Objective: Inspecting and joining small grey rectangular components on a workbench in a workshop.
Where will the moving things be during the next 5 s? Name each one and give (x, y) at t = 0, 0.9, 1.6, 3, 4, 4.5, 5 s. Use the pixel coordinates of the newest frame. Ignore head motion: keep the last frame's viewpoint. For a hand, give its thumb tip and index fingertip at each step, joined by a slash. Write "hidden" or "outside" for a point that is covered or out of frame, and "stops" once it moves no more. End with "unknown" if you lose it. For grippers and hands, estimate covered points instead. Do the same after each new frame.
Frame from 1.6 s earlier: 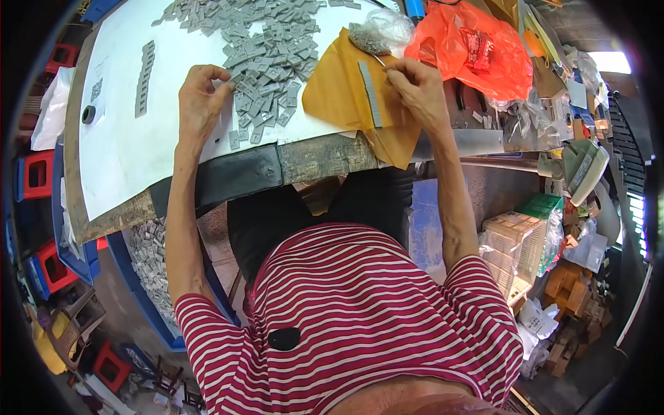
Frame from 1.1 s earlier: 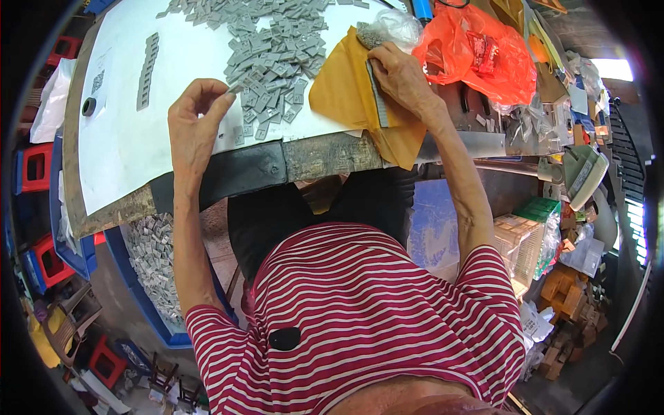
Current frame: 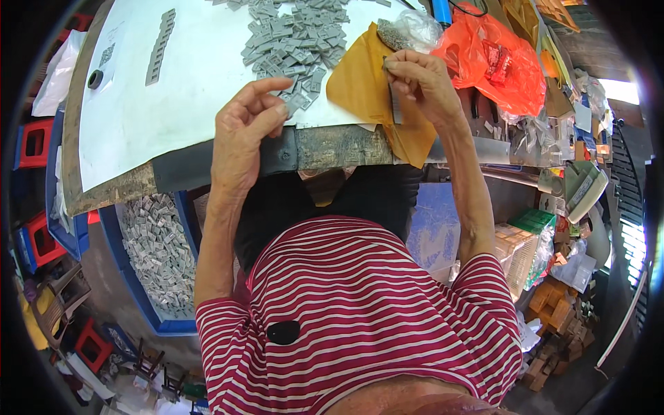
small grey rectangular component: hidden (310, 107) (313, 108) (315, 128) (297, 109) (183, 91) (158, 92)
tiny metal insert: (386, 62) (321, 103) (326, 106) hidden hidden hidden hidden
left hand: (286, 107)/(290, 85) (313, 114)/(312, 90) (300, 105)/(313, 101) (311, 114)/(320, 122) (294, 119)/(293, 104) (185, 94)/(179, 85) (158, 97)/(150, 90)
right hand: (392, 64)/(388, 68) (328, 100)/(323, 102) (335, 106)/(331, 103) (325, 124)/(326, 117) (320, 99)/(317, 103) (341, 121)/(335, 126) (346, 136)/(340, 138)

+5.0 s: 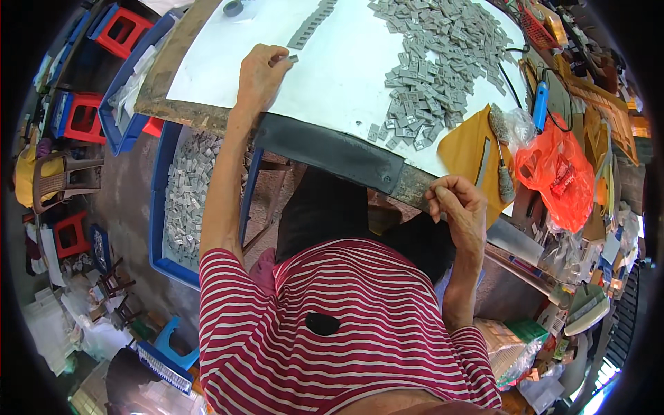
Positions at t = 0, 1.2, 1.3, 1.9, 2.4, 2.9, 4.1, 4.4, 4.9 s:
small grey rectangular component: hidden hidden hidden hidden hidden hidden (381, 113) (383, 112) (394, 119)
left hand: (290, 63)/(285, 53) (339, 76)/(341, 66) (372, 96)/(374, 89) (384, 113)/(388, 104) (381, 115)/(392, 108) (373, 112)/(384, 105) (373, 113)/(369, 113) (375, 113)/(373, 115) (392, 120)/(392, 125)
right hand: (441, 188)/(434, 186) (443, 198)/(439, 196) (443, 199)/(438, 197) (470, 197)/(463, 195) (495, 141)/(494, 138) (489, 141)/(490, 135) (492, 140)/(494, 135) (493, 141)/(491, 143) (486, 146)/(483, 153)

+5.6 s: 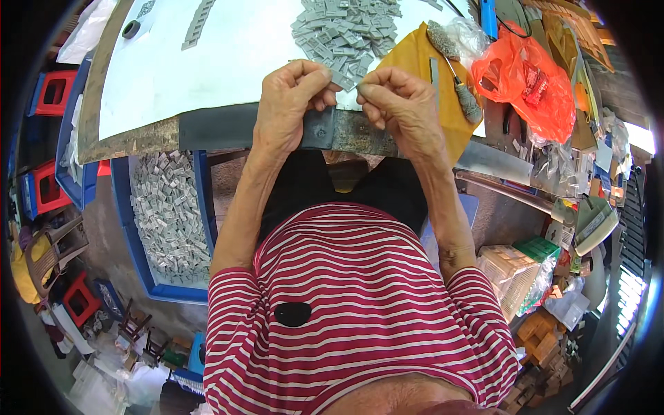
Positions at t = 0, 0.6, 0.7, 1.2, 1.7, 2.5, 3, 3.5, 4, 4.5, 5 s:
small grey rectangular component: (341, 81) (347, 94) (348, 95) (352, 97) (339, 89) (191, 61) (192, 59) (189, 52) stops
left hand: (328, 72)/(332, 76) (339, 83)/(341, 90) (340, 84)/(342, 91) (341, 87)/(344, 90) (332, 98)/(331, 83) (192, 67)/(186, 58) (191, 65)/(187, 58) (187, 56)/(186, 49) (247, 63)/(247, 51) (286, 77)/(283, 63) (278, 67)/(280, 55)
right hand: (367, 87)/(362, 86) (360, 96)/(360, 92) (358, 97)/(358, 93) (361, 93)/(359, 93) (360, 81)/(352, 82) (371, 115)/(362, 114) (386, 122)/(377, 120) (387, 126)/(380, 122) (385, 129)/(378, 125) (432, 109)/(423, 103) (438, 61)/(437, 56)

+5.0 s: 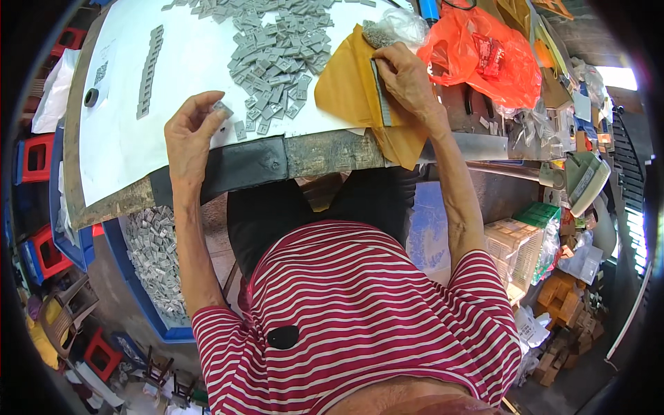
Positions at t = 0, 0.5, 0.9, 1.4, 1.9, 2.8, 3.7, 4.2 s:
small grey rectangular component: (222, 109) (227, 121) (228, 122) (228, 121) (234, 123) (246, 122) (264, 113) (294, 100)
tiny metal insert: hidden hidden hidden hidden hidden hidden (361, 86) (326, 109)
left hand: (223, 112)/(222, 99) (228, 124)/(228, 109) (230, 126)/(229, 112) (231, 125)/(231, 110) (234, 126)/(235, 112) (246, 125)/(244, 112) (261, 114)/(259, 105) (290, 104)/(295, 92)
right hand: (381, 60)/(380, 55) (382, 60)/(381, 54) (383, 63)/(382, 56) (382, 62)/(378, 55) (383, 61)/(382, 56) (385, 60)/(383, 55) (367, 78)/(363, 77) (330, 100)/(328, 103)

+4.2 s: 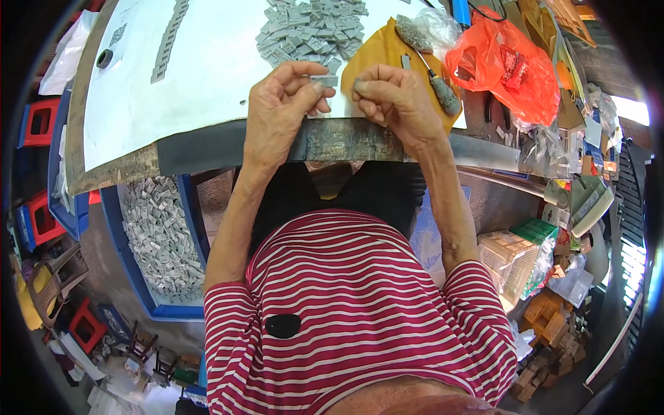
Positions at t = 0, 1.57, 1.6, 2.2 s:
small grey rectangular component: (325, 81) (325, 102) (323, 101) hidden
left hand: (321, 84)/(326, 73) (337, 99)/(335, 95) (335, 97)/(333, 94) (339, 104)/(340, 99)
right hand: (361, 86)/(358, 88) (357, 96)/(356, 97) (357, 96)/(356, 97) (351, 109)/(354, 106)

